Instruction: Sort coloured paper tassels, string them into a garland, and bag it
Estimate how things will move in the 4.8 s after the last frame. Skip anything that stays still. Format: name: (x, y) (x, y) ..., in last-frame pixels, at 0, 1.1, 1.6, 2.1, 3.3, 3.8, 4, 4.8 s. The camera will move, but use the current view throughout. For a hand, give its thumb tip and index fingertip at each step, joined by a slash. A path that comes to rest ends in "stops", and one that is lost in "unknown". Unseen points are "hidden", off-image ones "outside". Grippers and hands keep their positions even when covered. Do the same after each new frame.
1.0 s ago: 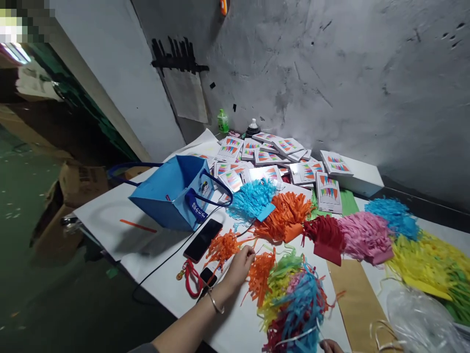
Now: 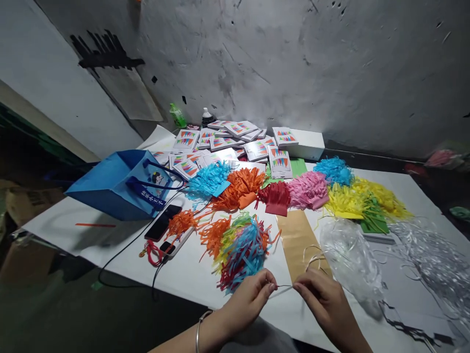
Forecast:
white ribbon string: (285, 286) (289, 274) (313, 252) (305, 259) (321, 271) (303, 264) (299, 259) (304, 259)
yellow paper tassel: (223, 250) (223, 250) (223, 250) (223, 250) (223, 250) (223, 250) (255, 255) (245, 246)
blue paper tassel: (248, 247) (248, 247) (248, 247) (248, 247) (248, 247) (270, 263) (269, 263) (265, 266)
left hand: (276, 285)/(274, 294) (282, 269)/(283, 267) (266, 250)/(268, 256) (306, 267)/(309, 244) (284, 285)/(285, 265) (270, 290)/(276, 269) (261, 280)/(265, 279) (246, 222)/(247, 220)
right hand: (296, 283)/(296, 294) (298, 269)/(298, 275) (327, 247)/(327, 248) (302, 254)/(300, 260) (400, 268)/(405, 276) (273, 264)/(273, 262) (264, 260)/(264, 262) unknown

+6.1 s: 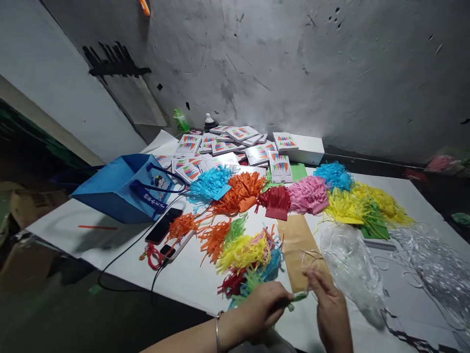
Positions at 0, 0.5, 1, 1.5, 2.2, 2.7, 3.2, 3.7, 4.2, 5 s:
green paper tassel: (261, 287) (288, 290) (280, 287) (280, 287) (280, 287) (280, 287) (280, 287) (298, 280) (347, 286) (347, 286)
yellow paper tassel: (246, 252) (254, 253) (265, 294) (269, 290) (269, 269) (272, 268) (280, 277) (294, 290) (351, 310) (351, 310)
blue paper tassel: (270, 267) (270, 267) (270, 267) (270, 267) (270, 267) (270, 267) (270, 267) (270, 267) (260, 286) (246, 264)
left hand: (283, 311)/(294, 307) (267, 237)/(265, 240) (269, 268)/(271, 266) (274, 270)/(276, 271) (270, 270)/(274, 270) (272, 272)/(277, 272) (279, 287)/(285, 287) (248, 239)/(250, 245) (283, 257)/(285, 259) (236, 235)/(239, 235)
right hand: (311, 274)/(306, 272) (312, 272)/(308, 265) (282, 277)/(276, 269) (290, 280)/(284, 273) (286, 281)/(280, 280) (286, 277)/(282, 279) (287, 273)/(283, 275) (323, 285)/(319, 285) (288, 274)/(282, 281) (291, 282)/(287, 290)

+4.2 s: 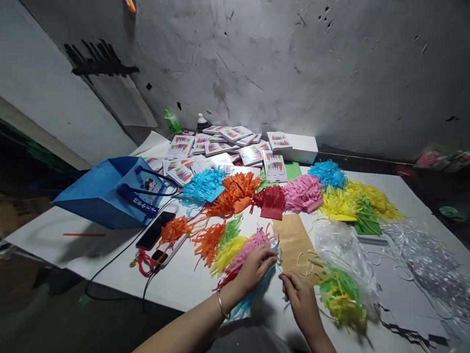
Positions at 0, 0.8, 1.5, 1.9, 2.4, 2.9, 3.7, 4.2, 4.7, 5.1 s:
pink paper tassel: (250, 247) (250, 247) (250, 247) (250, 247) (237, 234) (229, 238) (285, 272) (277, 295) (279, 280) (268, 299)
blue paper tassel: (253, 289) (240, 267) (250, 262) (261, 271) (248, 311) stops
left hand: (277, 258)/(279, 259) (230, 238)/(233, 237) (239, 248)/(239, 246) (255, 259)/(257, 260) (240, 243)/(246, 240) (237, 220)/(237, 217) (275, 276)/(279, 274) (274, 269)/(276, 270) (277, 279)/(280, 281) (278, 280)/(279, 284)
right hand: (282, 275)/(276, 282) (285, 283)/(282, 291) (283, 277)/(278, 283) (288, 274)/(281, 276) (280, 277)/(275, 277) (281, 279)/(276, 281) (287, 272)/(281, 272) (283, 281)/(279, 288) (283, 279)/(282, 282) (275, 290)/(274, 300)

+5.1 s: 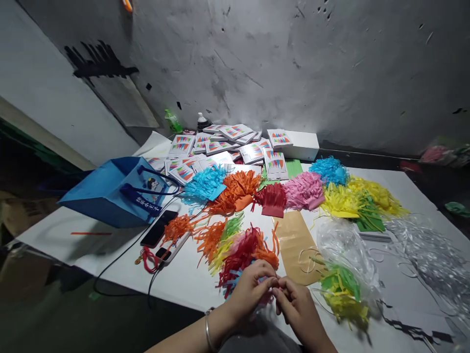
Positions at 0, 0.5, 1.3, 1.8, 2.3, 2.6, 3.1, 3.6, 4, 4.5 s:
white ribbon string: (308, 263) (280, 286) (300, 260) (294, 262) (295, 270) (297, 275) (283, 281) (278, 273) (290, 273) (310, 258)
pink paper tassel: (266, 295) (262, 304) (304, 258) (304, 258) (304, 258) (304, 258) (304, 258) (304, 258) (334, 280) (343, 288)
red paper tassel: (242, 251) (242, 251) (249, 248) (268, 265) (266, 282) (272, 281) (271, 291) (270, 284) (320, 281) (330, 289)
left hand: (278, 277)/(279, 281) (269, 267)/(268, 273) (261, 218)/(258, 218) (273, 256)/(271, 257) (272, 267)/(269, 268) (279, 276)/(275, 280) (276, 268)/(273, 277) (261, 251)/(260, 257) (273, 255)/(272, 260) (276, 247)/(270, 247)
right hand: (275, 287)/(274, 297) (283, 291)/(280, 300) (291, 277)/(286, 282) (287, 271)/(281, 262) (286, 278)/(278, 271) (285, 279)/(279, 272) (279, 284)/(278, 295) (295, 283)/(289, 288) (300, 275)/(297, 257) (302, 278)/(293, 279)

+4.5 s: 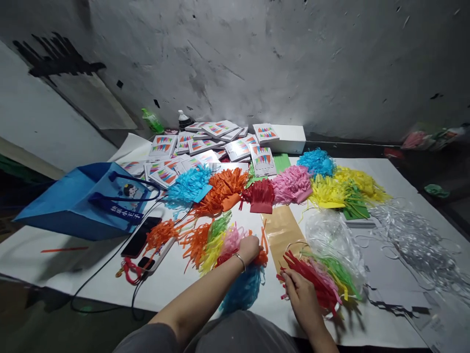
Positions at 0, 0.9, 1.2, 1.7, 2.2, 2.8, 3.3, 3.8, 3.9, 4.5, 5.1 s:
white ribbon string: (295, 254) (288, 256) (291, 255) (289, 260) (287, 254) (291, 256) (285, 257) stops
orange paper tassel: (259, 255) (252, 289) (259, 302) (251, 282) (208, 302) (233, 305) (223, 324) (228, 320) (226, 322) (222, 323) (228, 324)
blue paper tassel: (244, 288) (244, 288) (244, 288) (244, 288) (241, 284) (252, 281) (250, 292) (250, 294) (249, 285) (250, 291) (250, 300)
left hand: (264, 245)/(258, 245) (258, 270)/(264, 279) (264, 286)/(266, 296) (231, 267)/(236, 262) (231, 262)/(234, 263) (261, 273)/(259, 270) (254, 283)/(256, 275) (257, 281)/(257, 276) (255, 280)/(256, 277) (257, 279)/(256, 279) (259, 282)/(256, 282)
right hand: (286, 275)/(279, 276) (271, 282)/(263, 276) (270, 278)/(264, 275) (285, 274)/(280, 272) (278, 273)/(275, 269) (279, 281)/(274, 279) (277, 287)/(271, 285) (275, 287)/(269, 286) (274, 288)/(268, 288) (272, 287)/(267, 293) (276, 288)/(271, 290)

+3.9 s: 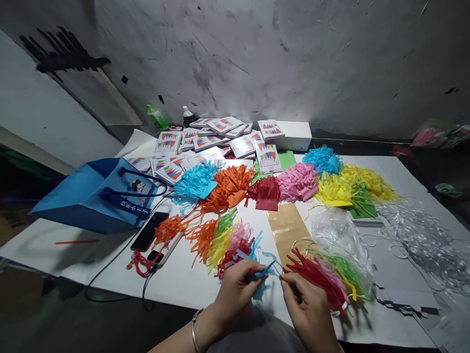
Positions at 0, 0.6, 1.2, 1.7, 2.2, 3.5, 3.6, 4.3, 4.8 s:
orange paper tassel: (241, 316) (239, 316) (245, 317) (246, 316) (244, 322) (251, 304) (250, 307) (250, 316) (249, 317)
blue paper tassel: (259, 280) (261, 286) (264, 296) (265, 296) (264, 290) (280, 267) stops
left hand: (265, 276)/(265, 273) (267, 275)/(266, 274) (270, 278)/(266, 277) (269, 277)/(265, 277) (270, 290)/(275, 290) (262, 265)/(273, 264) (263, 268)/(276, 262) (269, 282)/(274, 253) (268, 282)/(273, 283)
right hand: (285, 284)/(278, 284) (283, 283)/(277, 288) (287, 284)/(281, 286) (287, 286)/(281, 288) (284, 284)/(279, 280) (274, 277)/(267, 280) (273, 279)/(265, 282) (268, 283)/(266, 279) (268, 284)/(267, 293)

